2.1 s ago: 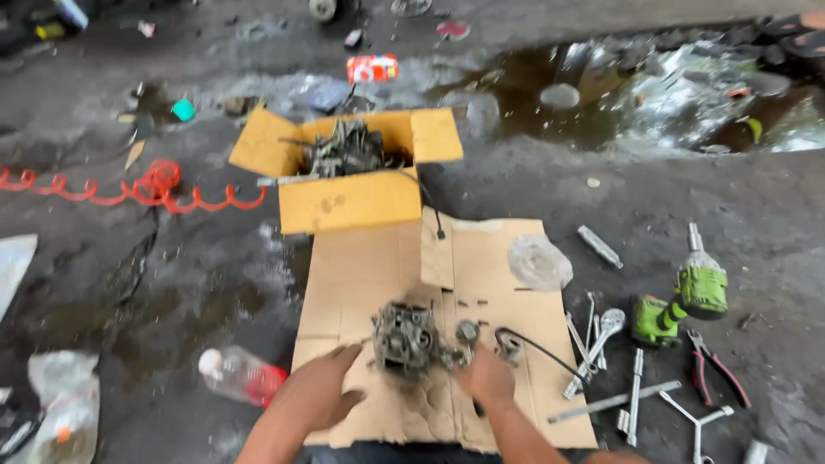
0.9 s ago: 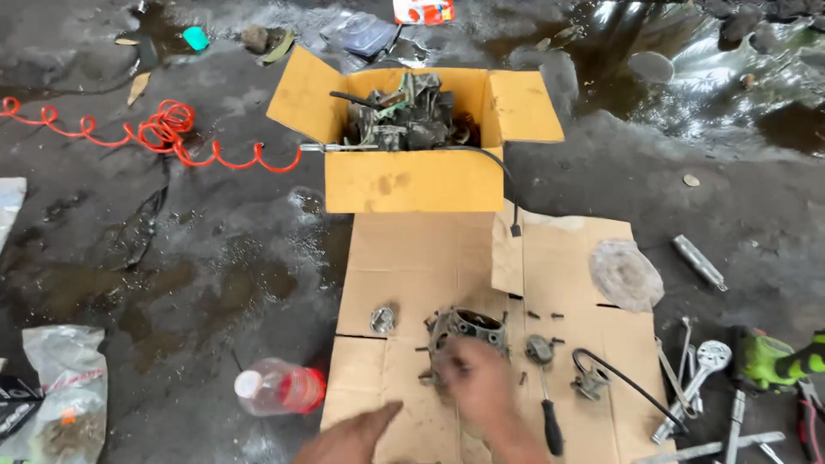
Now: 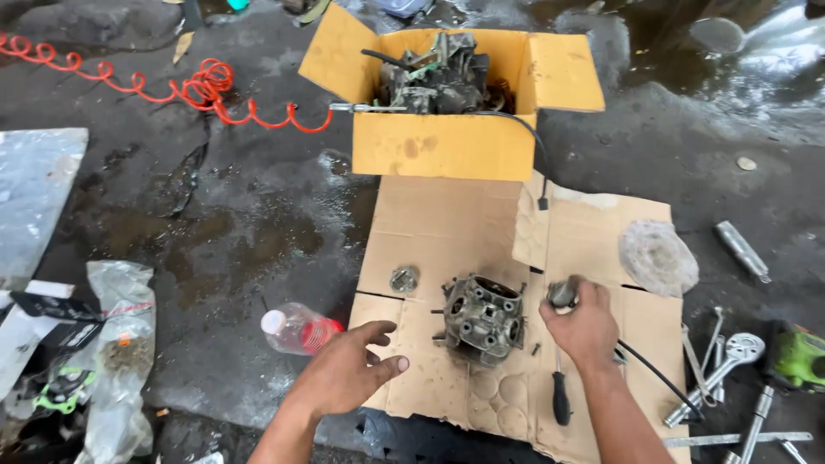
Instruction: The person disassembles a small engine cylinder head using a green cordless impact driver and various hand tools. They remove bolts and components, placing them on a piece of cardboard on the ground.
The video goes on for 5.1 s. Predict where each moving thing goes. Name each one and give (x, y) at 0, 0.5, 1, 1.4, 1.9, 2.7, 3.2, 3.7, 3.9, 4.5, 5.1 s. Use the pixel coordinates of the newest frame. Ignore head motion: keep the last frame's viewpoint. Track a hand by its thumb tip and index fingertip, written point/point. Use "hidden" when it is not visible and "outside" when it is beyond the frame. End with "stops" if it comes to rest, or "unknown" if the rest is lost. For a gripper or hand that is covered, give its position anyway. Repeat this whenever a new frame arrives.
grey metal engine cylinder head: (483, 318) (483, 318) (483, 318) (483, 318) (488, 310) (487, 330) (491, 343) (480, 349) (464, 354) (450, 331) (450, 336)
small oval metal valve cover: (561, 294) (401, 324) stops
black-handled screwdriver: (559, 385) (559, 385) (559, 385) (559, 385) (559, 385) (559, 385) (559, 385) (559, 385) (559, 385) (564, 377) (507, 358)
left hand: (407, 360)/(394, 323) (406, 367)/(393, 326) (434, 359)/(430, 318) (464, 371)/(449, 318) (521, 352)/(460, 297) (522, 355)/(461, 306) (512, 374)/(476, 315) (491, 375)/(451, 323) (464, 374)/(440, 322) (444, 334)/(431, 306) (454, 340)/(439, 313)
right hand: (539, 304)/(566, 282) (400, 348)/(406, 314) (597, 375)/(593, 339) (651, 444)/(633, 393) (621, 371)/(606, 340) (589, 324)/(576, 303) (583, 321)/(575, 301) (584, 323)/(577, 302) (631, 320)/(616, 291) (564, 392)/(571, 387) (511, 373)/(515, 368)

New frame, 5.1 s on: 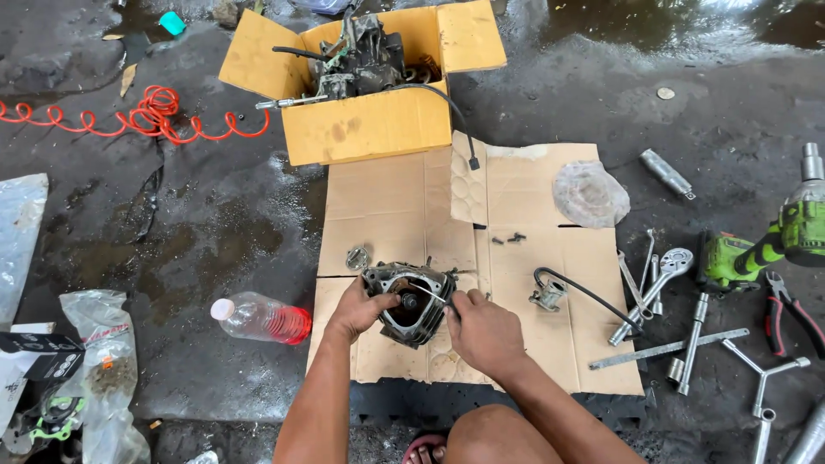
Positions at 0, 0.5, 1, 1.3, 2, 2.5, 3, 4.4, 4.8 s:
grey metal engine cylinder head: (410, 302) (410, 306) (417, 313) (409, 292) (438, 316) (440, 316) (439, 313) (435, 314) (432, 318)
black-handled screwdriver: (446, 303) (443, 300) (456, 319) (512, 343) (525, 345) stops
left hand: (404, 300)/(390, 280) (408, 301)/(392, 283) (413, 312)/(405, 294) (394, 293)/(389, 280) (440, 339)/(411, 303) (437, 348)/(408, 299) (437, 348)/(408, 298) (408, 336)/(405, 336) (410, 341)/(411, 344)
right hand: (450, 316)/(456, 311) (440, 310)/(460, 312) (450, 318)/(468, 333) (494, 345)/(516, 364) (453, 344)/(458, 331) (448, 338)/(459, 339) (449, 345)/(456, 330) (505, 293)/(501, 278) (475, 288)/(477, 287)

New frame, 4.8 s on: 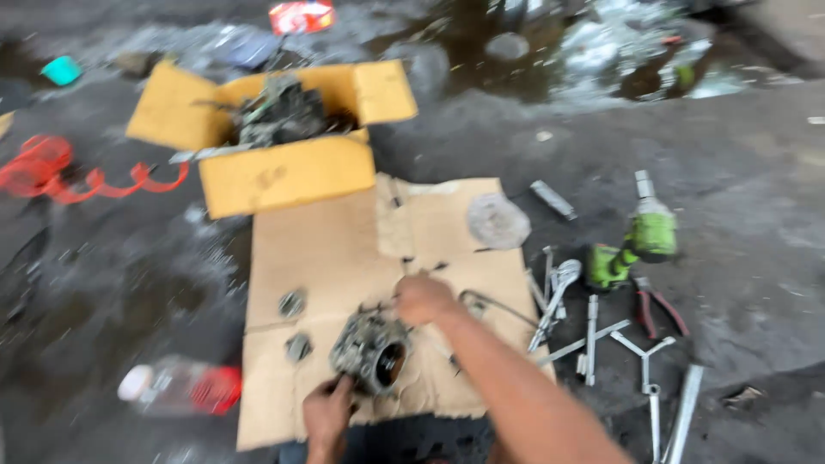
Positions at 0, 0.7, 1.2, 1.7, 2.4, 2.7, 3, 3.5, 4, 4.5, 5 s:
Y-shaped three-way socket wrench: (644, 354) (644, 354) (644, 354) (644, 354) (644, 354) (644, 354) (650, 363) (639, 371) (565, 322) (437, 391) (432, 385)
left hand: (351, 378)/(353, 382) (347, 385)/(342, 382) (346, 384)/(339, 384) (373, 363)/(338, 336) (383, 364)/(339, 334) (393, 374)/(392, 355) (390, 377)/(396, 353) (382, 376)/(395, 357) (393, 378)/(393, 354) (383, 374)/(396, 357) (383, 386)/(394, 362)
right hand: (408, 315)/(410, 315) (406, 355)/(412, 344) (396, 346)/(391, 371) (385, 373)/(397, 367) (499, 292)/(483, 274) (633, 334)/(651, 332) (639, 371)/(646, 357) (631, 376)/(645, 371) (540, 333)/(531, 314) (433, 396)/(428, 383) (428, 398)/(425, 378)

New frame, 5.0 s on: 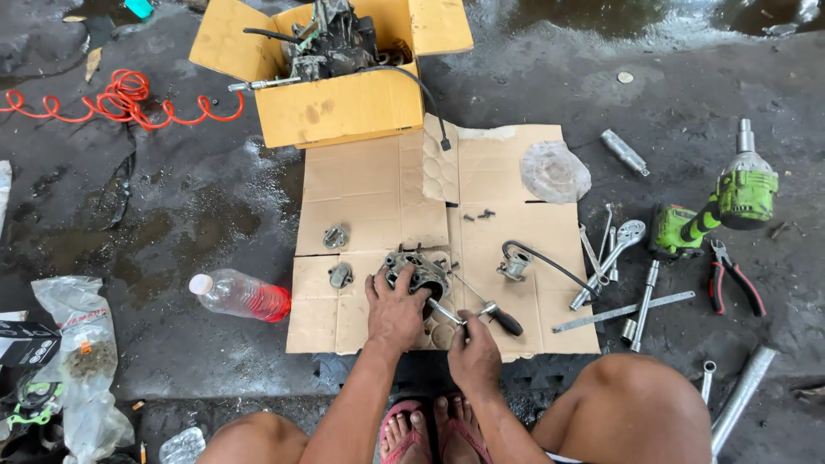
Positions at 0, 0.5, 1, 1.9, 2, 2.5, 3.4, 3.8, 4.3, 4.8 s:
left hand: (416, 318)/(429, 297) (414, 314)/(432, 287) (412, 307)/(396, 259) (435, 313)/(440, 302) (432, 313)/(440, 300) (432, 311)/(439, 298) (432, 314)/(438, 300) (434, 319)/(436, 300) (431, 315)/(437, 302) (429, 314)/(436, 301)
right hand: (459, 335)/(458, 317) (460, 332)/(458, 320) (451, 332)/(446, 308) (468, 316)/(464, 334) (466, 334)/(472, 312) (462, 332)/(466, 307) (459, 324)/(465, 336) (459, 329)/(461, 322) (456, 316)/(453, 331) (465, 321)/(459, 332)

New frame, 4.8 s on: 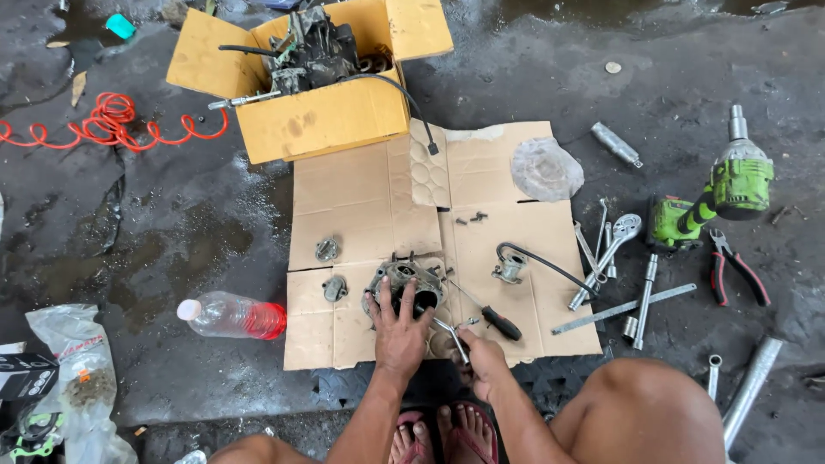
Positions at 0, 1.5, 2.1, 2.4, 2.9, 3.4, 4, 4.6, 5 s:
Y-shaped three-way socket wrench: (452, 331) (456, 330) (455, 326) (451, 326) (450, 340) (445, 335) (460, 341) (519, 308) (527, 314)
left hand: (426, 325)/(433, 311) (427, 322)/(432, 312) (427, 322)/(432, 310) (421, 319)/(371, 285) (416, 322)/(360, 290) (372, 320)/(368, 320) (374, 317)/(376, 319) (410, 322)/(372, 279) (396, 314)/(359, 265)
right hand: (465, 330)/(459, 341) (452, 335)/(455, 324) (452, 320)/(456, 350) (450, 328)/(450, 338) (457, 323)/(444, 347) (441, 328)/(430, 343) (466, 348)/(455, 332) (505, 333)/(512, 297) (490, 345)/(495, 311)

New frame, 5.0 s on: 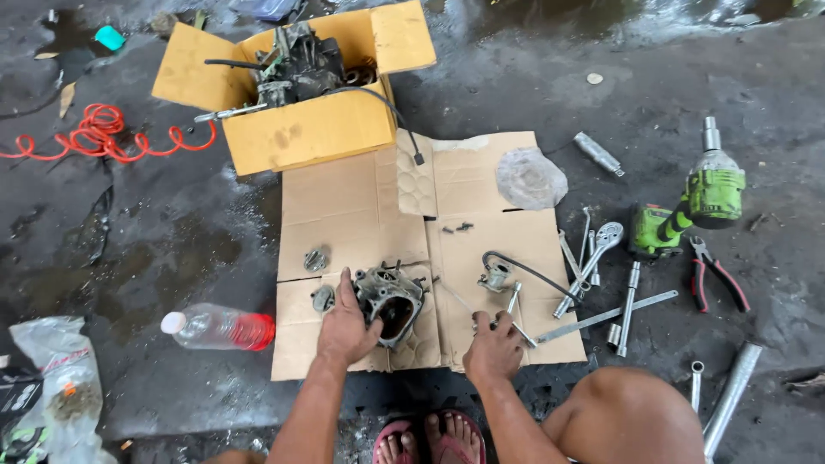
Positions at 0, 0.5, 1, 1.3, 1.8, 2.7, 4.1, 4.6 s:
grey metal engine cylinder head: (388, 303) (364, 297) (355, 290) (354, 291) (357, 292) (355, 298) (357, 291) (365, 292)
black-handled screwdriver: (476, 316) (461, 332) (366, 295) (365, 285) (371, 286) (382, 288) (370, 280) (452, 292)
Y-shaped three-way socket wrench: (508, 320) (489, 324) stops
left hand: (377, 322)/(340, 274) (346, 304)/(323, 248) (338, 289)/(318, 248) (341, 292)/(323, 250) (346, 298)/(330, 249) (338, 284)/(328, 253) (345, 290)/(338, 256) (355, 297)/(352, 261)
right hand: (472, 351)/(477, 317) (459, 337)/(471, 330) (372, 309)/(371, 294) (372, 302)/(372, 293) (376, 306)/(386, 296) (391, 305)/(391, 281) (396, 303)/(376, 286) (448, 302)/(452, 294)

